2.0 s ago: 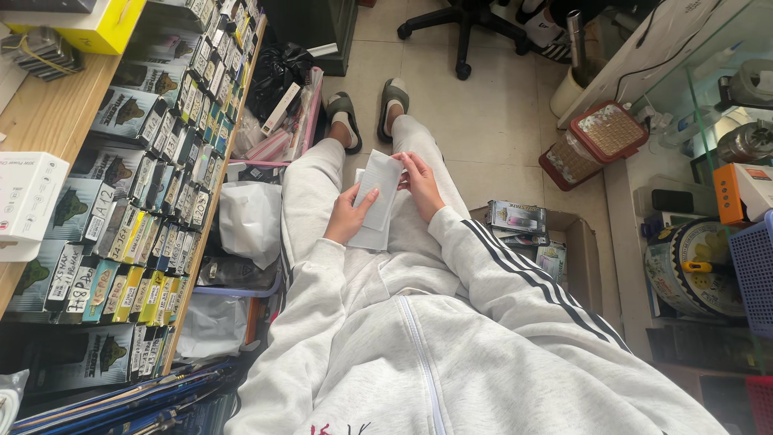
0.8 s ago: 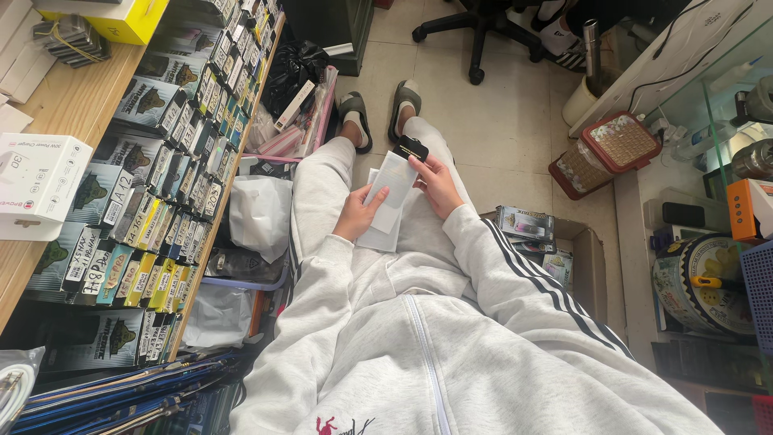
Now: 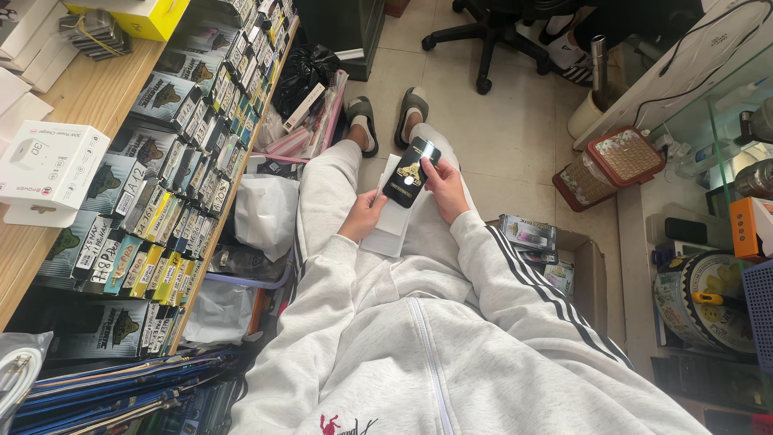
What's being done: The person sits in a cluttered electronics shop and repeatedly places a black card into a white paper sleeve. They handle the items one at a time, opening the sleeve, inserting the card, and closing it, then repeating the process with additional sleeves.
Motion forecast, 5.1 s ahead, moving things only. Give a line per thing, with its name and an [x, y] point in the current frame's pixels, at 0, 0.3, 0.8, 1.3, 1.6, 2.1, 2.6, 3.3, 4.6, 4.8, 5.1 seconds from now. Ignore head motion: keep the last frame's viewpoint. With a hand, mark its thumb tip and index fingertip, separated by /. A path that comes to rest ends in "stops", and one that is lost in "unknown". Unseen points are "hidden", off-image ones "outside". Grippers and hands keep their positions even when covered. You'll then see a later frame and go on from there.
black card with gold logo: [412, 172] [410, 171] [402, 169] [396, 161] [403, 172] [398, 164] [405, 176] [402, 171] [400, 170] [392, 164] [395, 165]
right hand: [427, 159]/[420, 159] [425, 159]/[418, 159] [410, 168]/[409, 143] [402, 174]/[382, 169] [420, 159]/[419, 138] [391, 193]/[378, 177] [417, 161]/[419, 139] [409, 168]/[397, 153] [419, 160]/[419, 139] [398, 181]/[389, 160] [397, 183]/[382, 171]

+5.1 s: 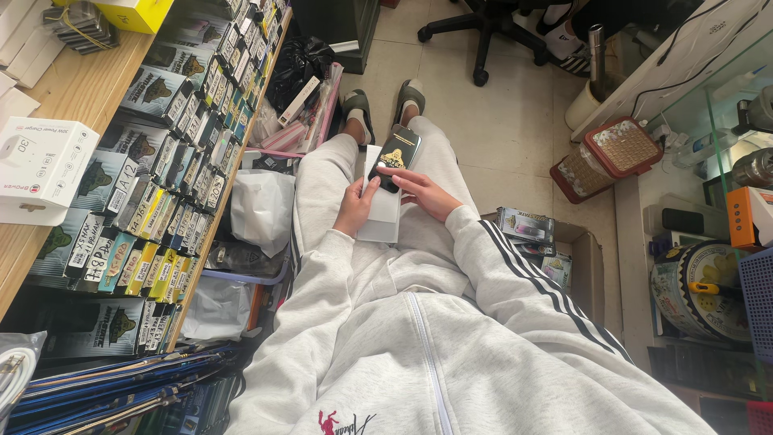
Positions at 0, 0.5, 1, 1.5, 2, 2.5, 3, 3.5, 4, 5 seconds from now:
black card with gold logo: [394, 160] [402, 166] [400, 164] [403, 166] [389, 154] [396, 157] [407, 151] [412, 143] [418, 133] [400, 155]
left hand: [376, 178]/[384, 184] [383, 183]/[391, 189] [381, 182]/[389, 187] [383, 183]/[391, 188] [373, 176]/[381, 183] [378, 177]/[385, 185] [381, 177]/[388, 176] [375, 163]/[384, 169] [383, 169]/[391, 174] [386, 173]/[392, 180]
right hand: [396, 177]/[381, 166] [403, 167]/[403, 140] [395, 179]/[381, 165] [404, 166]/[409, 136] [395, 180]/[380, 174] [414, 161]/[426, 139] [417, 156]/[415, 147] [420, 151]/[418, 134] [424, 149]/[428, 127] [409, 169]/[402, 150]

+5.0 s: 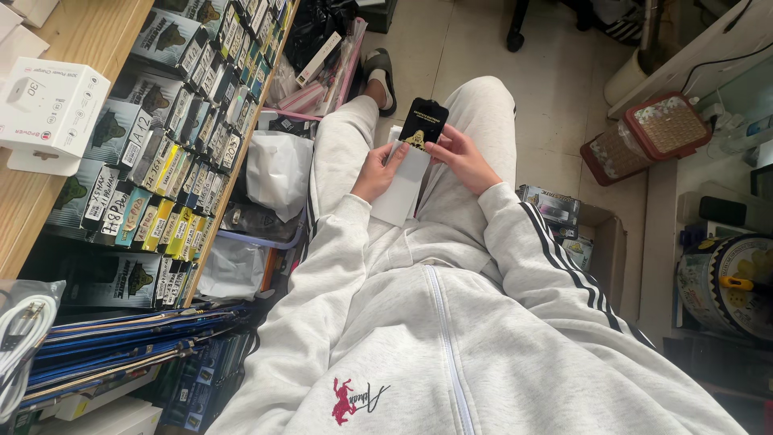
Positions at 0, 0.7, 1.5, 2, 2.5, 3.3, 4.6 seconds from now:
white paper sleeve: [405, 170] [403, 171] [407, 163] [416, 160] [426, 148] [453, 131] [450, 136]
stack of white paper sleeves: [395, 193] [394, 189] [395, 189] [396, 190] [397, 191] [395, 180] [385, 171]
left hand: [406, 147]/[411, 155] [403, 151]/[410, 153] [402, 154]/[408, 158] [404, 155]/[408, 159] [403, 156]/[407, 163] [391, 152]/[401, 157] [399, 163]/[380, 132]
right hand: [430, 143]/[424, 122] [429, 143]/[440, 106] [431, 141]/[429, 128] [434, 143]/[433, 134] [451, 131]/[446, 122] [475, 124]/[468, 117] [473, 125]/[466, 118]

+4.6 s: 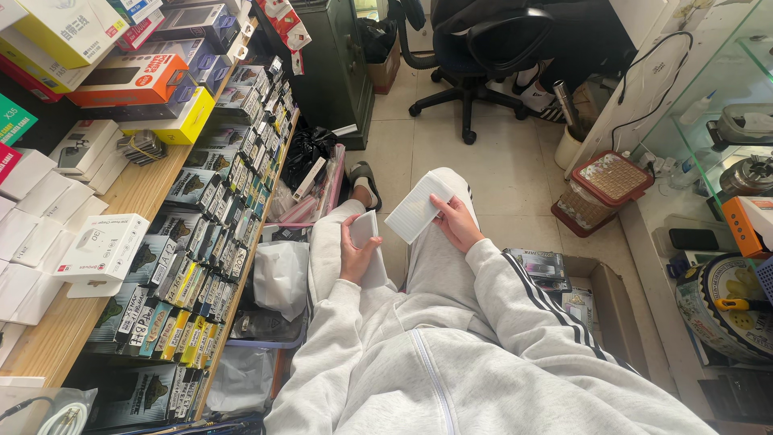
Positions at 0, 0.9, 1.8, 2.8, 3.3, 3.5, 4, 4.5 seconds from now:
white paper sleeve: [419, 208] [420, 207] [554, 224] [555, 307] [578, 318] [572, 317] [545, 303] hidden
left hand: [379, 239]/[359, 215] [356, 233]/[366, 217] [355, 235]/[365, 217] [354, 235]/[363, 216] [353, 231]/[365, 214] [357, 229]/[369, 212] [356, 226]/[367, 208] [363, 229]/[366, 209]
right hand: [435, 195]/[430, 190] [437, 194]/[431, 190] [579, 218]/[570, 215] [568, 302]/[567, 301] [592, 314]/[595, 309] [587, 315]/[591, 312] [552, 314]/[555, 308] [550, 206]/[559, 199]

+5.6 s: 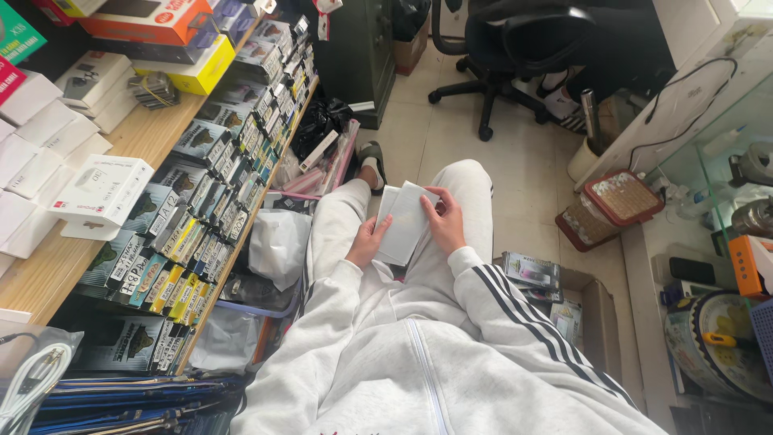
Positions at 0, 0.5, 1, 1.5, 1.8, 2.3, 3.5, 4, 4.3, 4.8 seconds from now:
white paper sleeve: [408, 222] [401, 209] [399, 229] [403, 222] [397, 221] [396, 222] [386, 222] [390, 226] [381, 219] [391, 227]
black card with gold logo: hidden hidden hidden [421, 186] [434, 175] [419, 192] [409, 195] [415, 200] [410, 195] [415, 200]
left hand: [389, 217]/[395, 220] [367, 207]/[382, 210] [397, 223]/[399, 224] [401, 218]/[404, 217] [392, 214]/[395, 217] [389, 209]/[391, 227] [380, 208]/[393, 217] [385, 211]/[397, 221] stops
right hand: [423, 195]/[425, 188] [429, 193]/[431, 188] [415, 202]/[415, 204] [428, 187]/[427, 186] [458, 169]/[455, 162] [435, 176]/[439, 168] [405, 207]/[405, 177] [418, 193]/[418, 169] [400, 217]/[396, 187] [415, 196]/[419, 169]

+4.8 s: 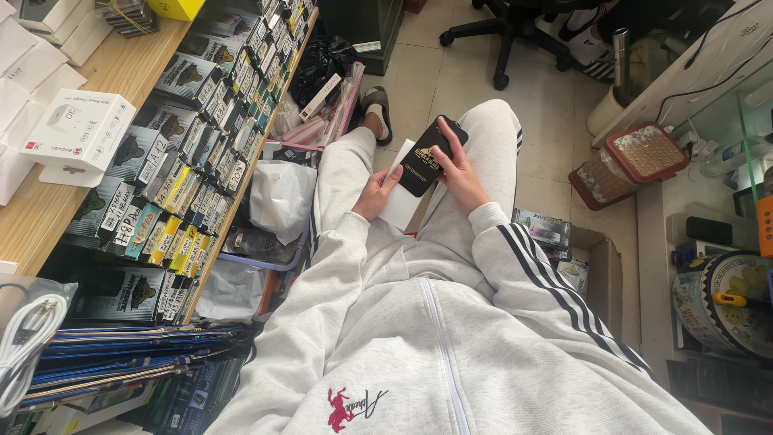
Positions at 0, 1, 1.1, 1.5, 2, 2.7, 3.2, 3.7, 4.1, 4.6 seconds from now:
white paper sleeve: [402, 184] [378, 159] [387, 168] [401, 179] [394, 174] [396, 172] [399, 178] [396, 170] [405, 175] [402, 183]
black card with gold logo: [431, 156] [406, 133] [411, 136] [429, 152] [427, 147] [426, 144] [429, 149] [428, 144] [429, 141] [419, 155]
left hand: [398, 167]/[410, 178] [379, 156]/[392, 169] [381, 157]/[395, 168] [396, 164]/[409, 175] [394, 162]/[407, 171] [393, 162]/[407, 172] [397, 162]/[410, 171] [395, 160]/[409, 165] [402, 164]/[411, 168] [395, 160]/[406, 164]
right hand: [433, 150]/[439, 121] [413, 174]/[396, 173] [420, 165]/[403, 162] [440, 144]/[455, 113] [411, 176]/[400, 159] [411, 181]/[402, 150] [430, 147]/[444, 111] [421, 160]/[424, 125] [436, 145]/[436, 133] [426, 153]/[430, 152]

